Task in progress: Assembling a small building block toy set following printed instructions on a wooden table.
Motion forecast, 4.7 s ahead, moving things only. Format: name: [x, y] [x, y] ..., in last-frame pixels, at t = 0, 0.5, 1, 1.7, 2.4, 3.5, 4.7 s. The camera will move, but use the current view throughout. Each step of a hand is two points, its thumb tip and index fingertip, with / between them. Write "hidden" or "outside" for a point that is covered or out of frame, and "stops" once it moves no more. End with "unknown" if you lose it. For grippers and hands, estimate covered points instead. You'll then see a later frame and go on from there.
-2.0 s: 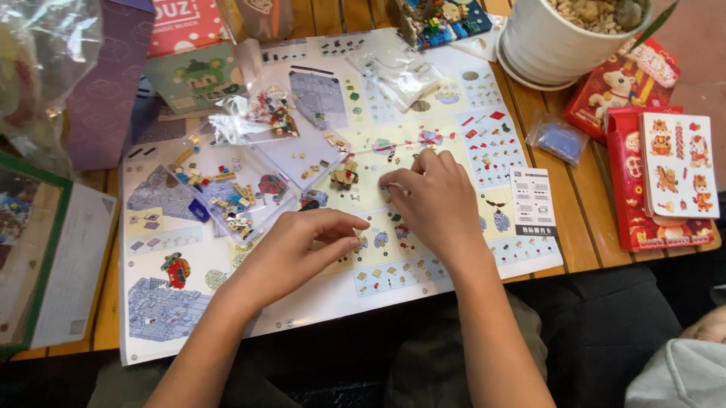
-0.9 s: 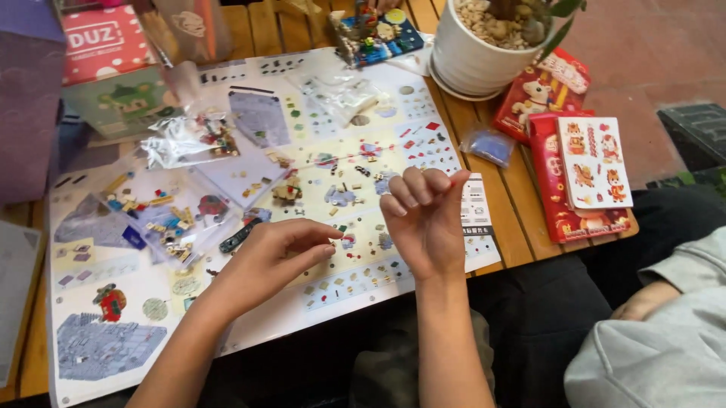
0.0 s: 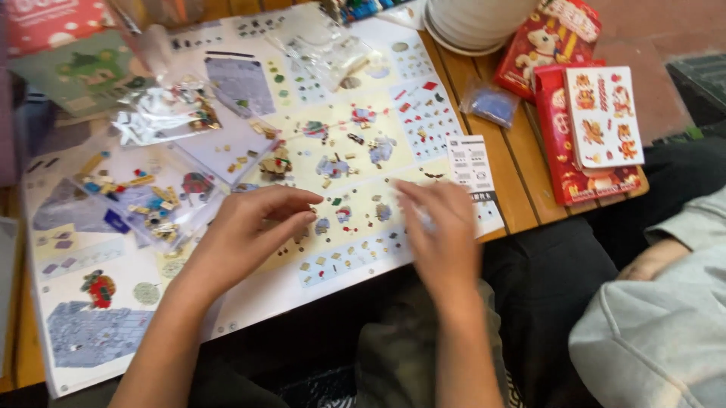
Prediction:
tiny tan block piece: hidden hidden hidden [304, 183] [293, 215] [293, 224] [287, 224]
left hand: [312, 218]/[320, 199] [321, 218]/[327, 204] [322, 210]/[332, 204] [301, 185]/[305, 166] [286, 216]/[292, 200] [290, 230]/[291, 206] [288, 232]/[285, 214]
right hand: [405, 200]/[395, 183] [469, 231]/[465, 227] [391, 260]/[399, 251] [306, 189]/[300, 171] [295, 218]/[285, 205] [295, 227]/[284, 221] [285, 232]/[276, 226]

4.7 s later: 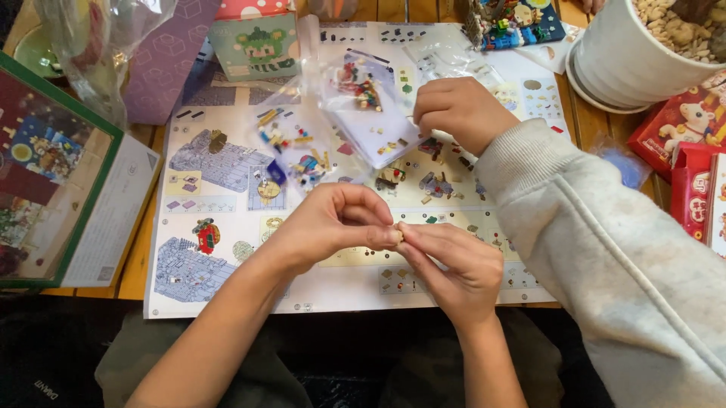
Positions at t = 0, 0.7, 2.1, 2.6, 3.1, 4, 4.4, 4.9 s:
tiny tan block piece: [398, 233] [413, 234] hidden hidden [421, 225] [403, 225] [400, 221] [386, 224]
left hand: [394, 241]/[392, 222] [405, 237]/[405, 214] [402, 234]/[395, 214] [400, 229]/[396, 208] [410, 225]/[418, 200] [392, 227]/[401, 207] [396, 229]/[397, 199] [380, 229]/[386, 209]
right hand: [399, 241]/[396, 234] [415, 240]/[415, 229] [404, 234]/[402, 229] [405, 230]/[401, 221] [413, 228]/[424, 222] [396, 233]/[406, 221] [397, 226]/[403, 218] [390, 229]/[394, 213]

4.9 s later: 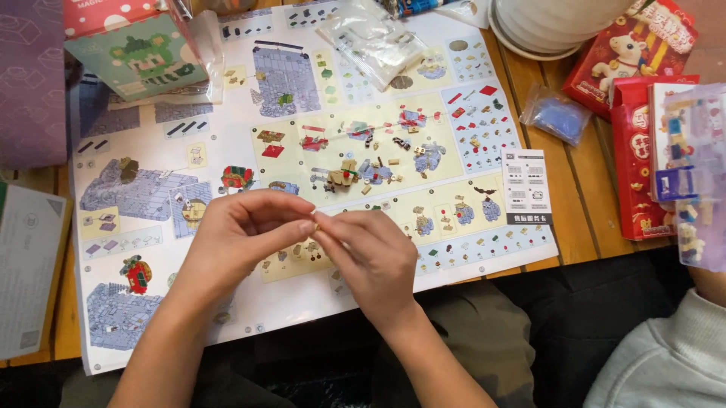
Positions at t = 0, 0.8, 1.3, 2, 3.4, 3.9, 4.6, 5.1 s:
tiny tan block piece: [314, 224] [315, 239] [325, 231] [323, 234] [339, 249] [333, 217] [346, 217] [334, 205]
left hand: [312, 230]/[315, 207] [309, 244]/[315, 212] [319, 234]/[319, 203] [318, 238]/[317, 207] [337, 250]/[344, 236] [334, 221]/[338, 207] [336, 217]/[358, 208] [311, 205]/[318, 191]
right hand: [317, 229]/[314, 213] [313, 242]/[310, 232] [322, 232]/[321, 227] [320, 236]/[320, 234] [337, 259]/[337, 249] [333, 226]/[326, 214] [345, 229]/[344, 220] [398, 196]/[394, 179]

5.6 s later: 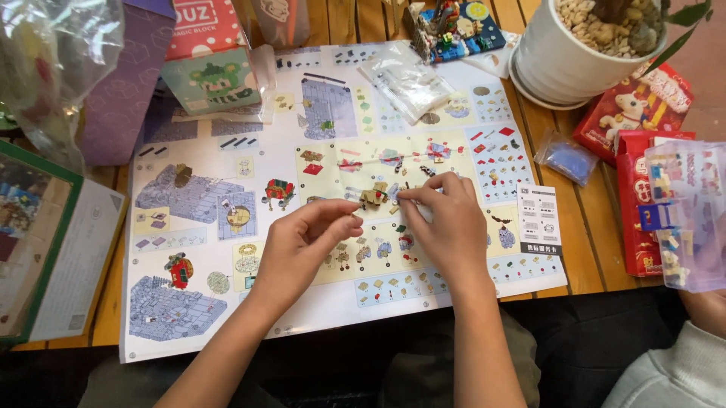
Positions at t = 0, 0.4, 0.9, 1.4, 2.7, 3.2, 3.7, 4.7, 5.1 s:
tiny tan block piece: [361, 207] [365, 212] [374, 211] [369, 216] [365, 224] [370, 233] [381, 232] [421, 216] [410, 213]
tiny red block piece: hidden hidden [388, 208] [375, 217] hidden hidden [386, 237] hidden hidden
left hand: [354, 225]/[360, 208] [365, 224]/[370, 204] [367, 219]/[374, 202] [367, 224]/[369, 206] [362, 234]/[363, 214] [368, 242]/[368, 225] [376, 240]/[380, 226] [344, 226]/[336, 182] [371, 206]/[377, 187]
right hand: [405, 202]/[402, 195] [412, 199]/[407, 185] [392, 213]/[399, 188] [382, 219]/[391, 202] [373, 225]/[370, 219] [375, 233]/[377, 227] [385, 237]/[390, 229] [425, 217]/[424, 219] [411, 218]/[414, 210]

